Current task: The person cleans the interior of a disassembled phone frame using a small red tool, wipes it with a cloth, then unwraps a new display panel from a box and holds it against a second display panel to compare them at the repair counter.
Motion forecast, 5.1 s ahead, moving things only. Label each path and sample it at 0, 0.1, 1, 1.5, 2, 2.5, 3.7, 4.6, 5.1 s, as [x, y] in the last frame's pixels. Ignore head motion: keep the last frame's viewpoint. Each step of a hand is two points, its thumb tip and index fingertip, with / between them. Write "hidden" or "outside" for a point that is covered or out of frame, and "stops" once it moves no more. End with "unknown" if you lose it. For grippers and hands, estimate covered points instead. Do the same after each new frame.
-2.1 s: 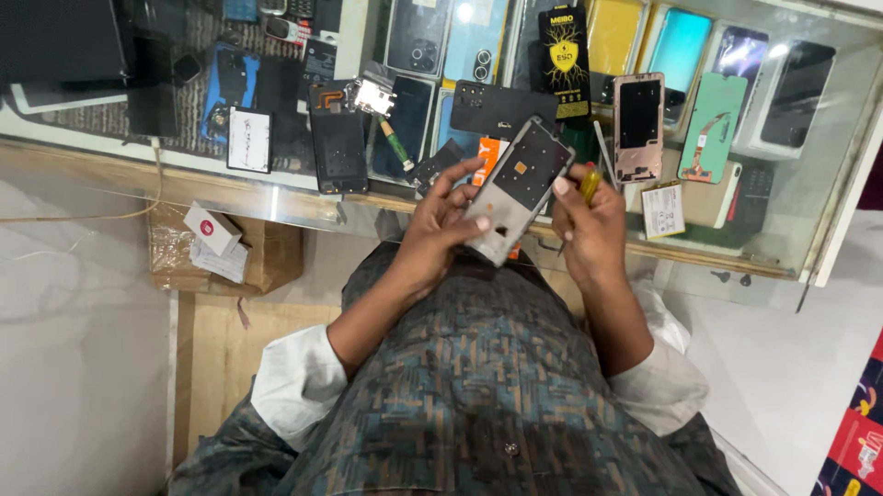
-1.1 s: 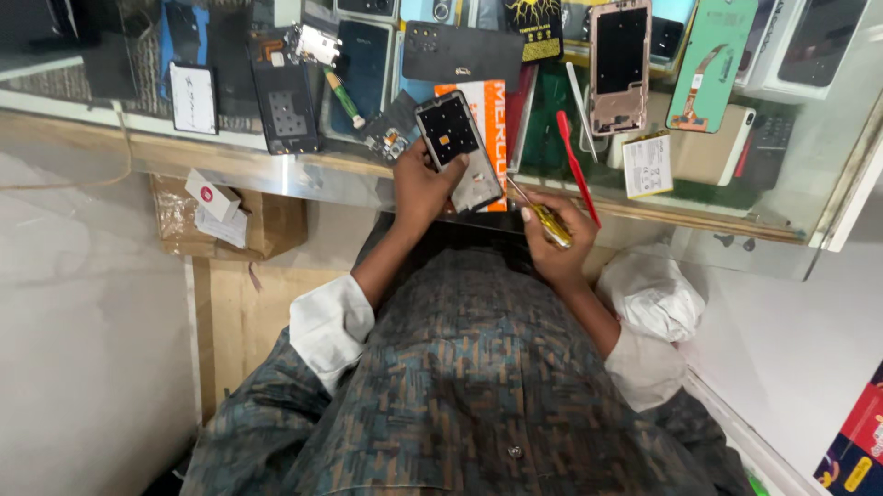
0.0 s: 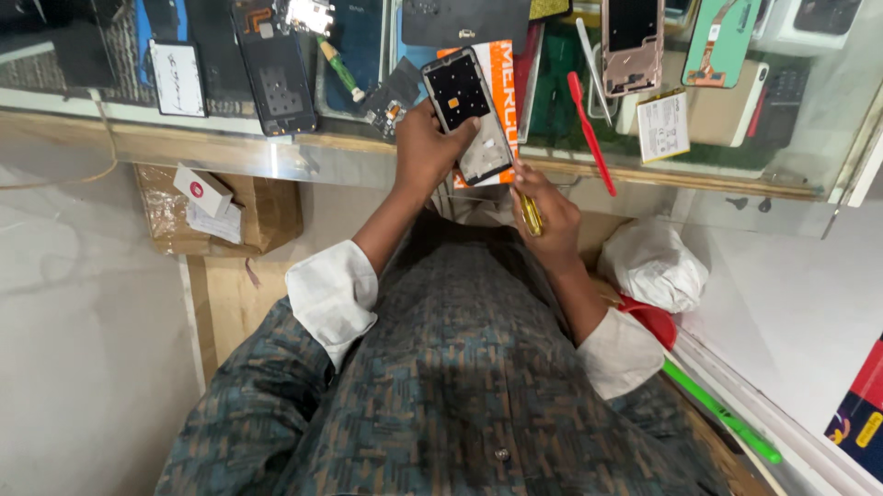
yellow-handled screwdriver: [527, 205] [535, 211] [528, 210] [522, 203] [514, 195] [513, 187] [508, 183] [535, 173] [554, 177]
right hand: [499, 168]/[507, 152] [502, 171]/[508, 155] [501, 161]/[509, 143] [497, 160]/[505, 142] [492, 160]/[500, 143] [487, 150]/[492, 128] [473, 128]/[480, 92] [468, 110]/[479, 89] [467, 106]/[469, 66]

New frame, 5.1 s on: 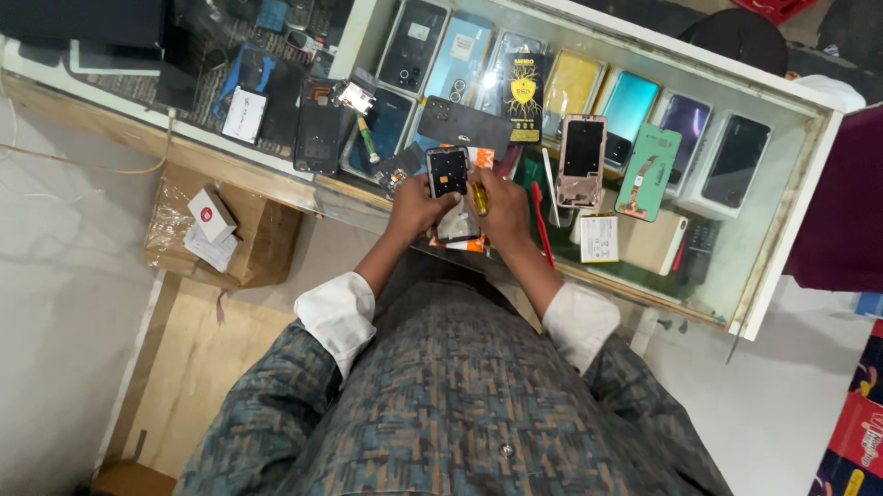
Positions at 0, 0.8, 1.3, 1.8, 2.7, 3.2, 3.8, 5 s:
black and silver phone frame: [454, 194] [510, 296] [465, 266] [426, 239] [395, 223] [422, 249] [382, 266] [257, 311]
yellow-handled screwdriver: [477, 194] [616, 334] [550, 297] [498, 290] [543, 180] stops
left hand: [469, 189]/[454, 177] [501, 295]/[514, 273] [428, 226]/[447, 240] [355, 160]/[369, 208] [392, 174]/[405, 167] [419, 198]/[428, 183] [392, 218]/[408, 201] [294, 298]/[331, 294]
right hand: [449, 174]/[455, 147] [575, 332]/[569, 329] [515, 287]/[523, 303] [473, 271]/[485, 286] [537, 189]/[552, 177] [535, 188]/[551, 184] [512, 323]/[494, 329] [382, 310]/[390, 307]

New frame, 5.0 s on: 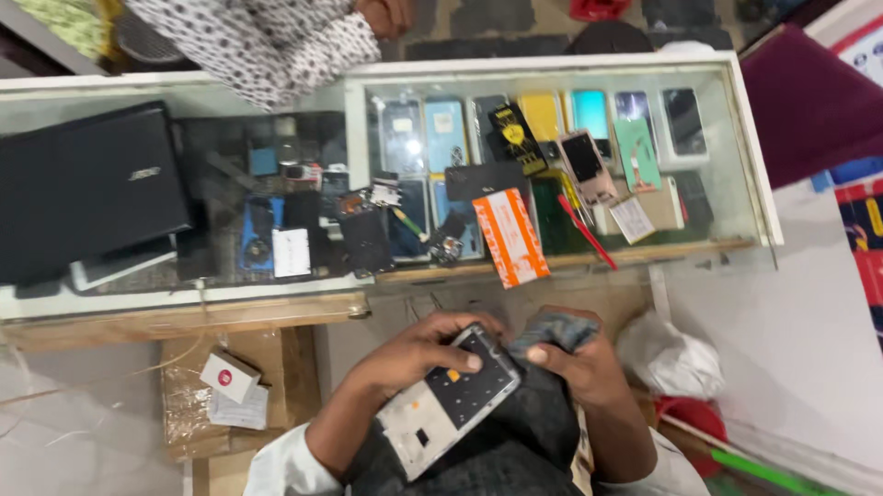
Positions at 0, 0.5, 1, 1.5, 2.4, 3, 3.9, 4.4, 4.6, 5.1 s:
black and silver phone frame: [447, 401] [472, 398] [484, 374] [473, 360] [422, 393] [424, 406] [448, 419] [449, 414] [454, 412] [460, 411]
metal tweezers: [577, 204] [577, 204] [585, 202] [618, 230] [521, 263] [486, 272] [528, 292] [511, 293] stops
left hand: [477, 370]/[499, 353] [508, 360]/[517, 353] [494, 320]/[500, 313] [494, 314]/[500, 309] [455, 357]/[463, 346] [454, 367]/[462, 355] [483, 387]/[487, 372] [483, 375]/[487, 362] [493, 376]/[489, 364] [504, 382]/[500, 367]
right hand: [532, 351]/[532, 347] [556, 277]/[547, 273] [592, 207]/[596, 209] [647, 196]/[651, 191] [547, 262]/[531, 248] [520, 279]/[507, 265] [553, 289]/[533, 280] [527, 293]/[524, 284] [541, 297]/[531, 282] [532, 291]/[522, 284]

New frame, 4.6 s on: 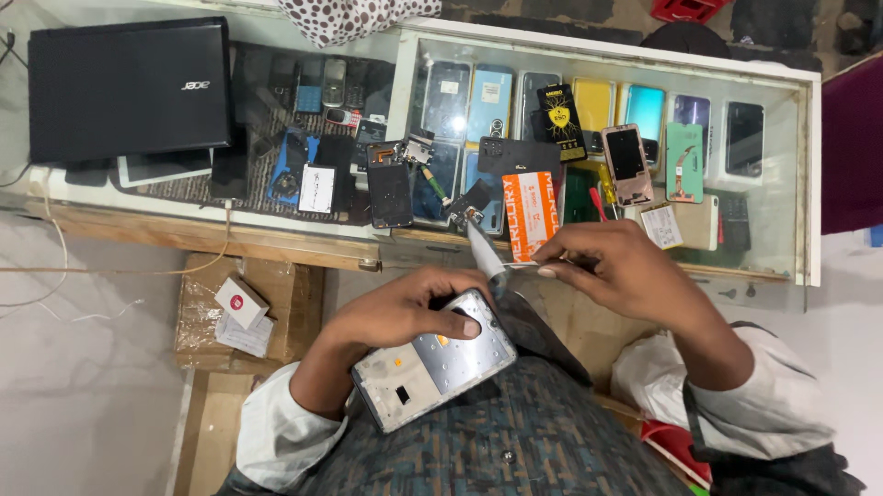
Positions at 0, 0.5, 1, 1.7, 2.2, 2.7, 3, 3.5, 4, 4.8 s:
black and silver phone frame: [435, 361] [440, 361] [429, 356] [439, 336] [444, 334] [447, 336] [444, 307] [478, 291] [506, 261] [516, 252]
left hand: [480, 336]/[479, 326] [489, 342]/[489, 330] [475, 335]/[476, 322] [480, 307]/[488, 299] [486, 304]/[499, 299] [492, 302]/[503, 300] [477, 262]/[486, 257] [494, 250]/[492, 226] [520, 256]/[519, 232] [525, 249]/[521, 228]
right hand: [546, 274]/[539, 257] [538, 265]/[529, 256] [530, 273]/[534, 262] [551, 263]/[550, 251] [555, 260]/[562, 258] [550, 269]/[544, 253] [559, 286]/[550, 268] [547, 287]/[541, 272] [553, 268]/[550, 248] [560, 258]/[552, 238]

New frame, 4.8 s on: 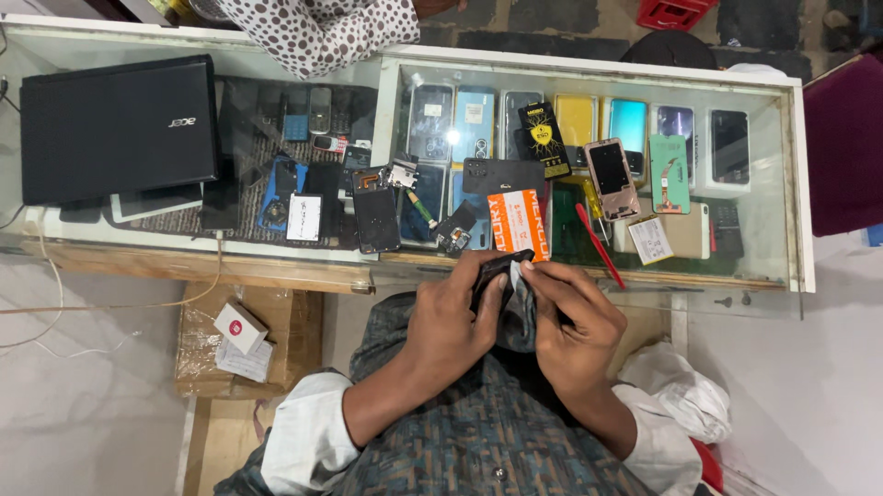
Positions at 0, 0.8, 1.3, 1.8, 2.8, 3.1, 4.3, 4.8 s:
black and silver phone frame: [494, 280] [490, 281] [492, 285] [490, 288] [466, 327] [463, 319] [519, 303] [568, 308]
left hand: [502, 277]/[498, 256] [500, 278]/[496, 259] [501, 281]/[498, 261] [499, 283]/[496, 263] [476, 274]/[482, 262] [478, 277]/[482, 266] [506, 256]/[506, 239] [546, 263]/[545, 243]
right hand: [539, 283]/[528, 265] [536, 284]/[525, 266] [535, 287]/[527, 267] [533, 287]/[525, 270] [556, 304]/[557, 290] [543, 338]/[557, 341] outside unknown

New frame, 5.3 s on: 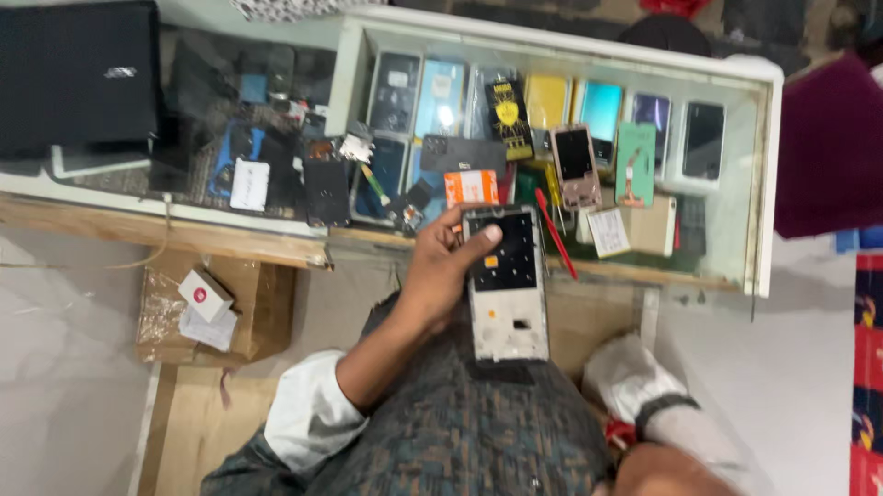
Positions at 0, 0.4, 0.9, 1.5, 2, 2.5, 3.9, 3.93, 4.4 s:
black and silver phone frame: [506, 287] [490, 278] [403, 269] [480, 235] [480, 215] stops
green-backed display panel with flex cable: [635, 164] [635, 164] [635, 164] [635, 164] [635, 164] [636, 155] [528, 192] [525, 190] [505, 181]
left hand: [498, 234]/[502, 216] [490, 231]/[492, 215] [393, 236]/[396, 217] [417, 264]/[415, 261] [447, 259]/[458, 255] [482, 255]/[486, 247] [448, 220]/[464, 223] [446, 218]/[461, 219] [424, 208]/[441, 199]
right hand: outside [471, 325]/[496, 239] [441, 304]/[439, 297] [488, 252]/[495, 243] [552, 226]/[572, 221] [608, 174]/[664, 166] [546, 196]/[561, 187] [545, 196]/[562, 184] [550, 189]/[552, 182]

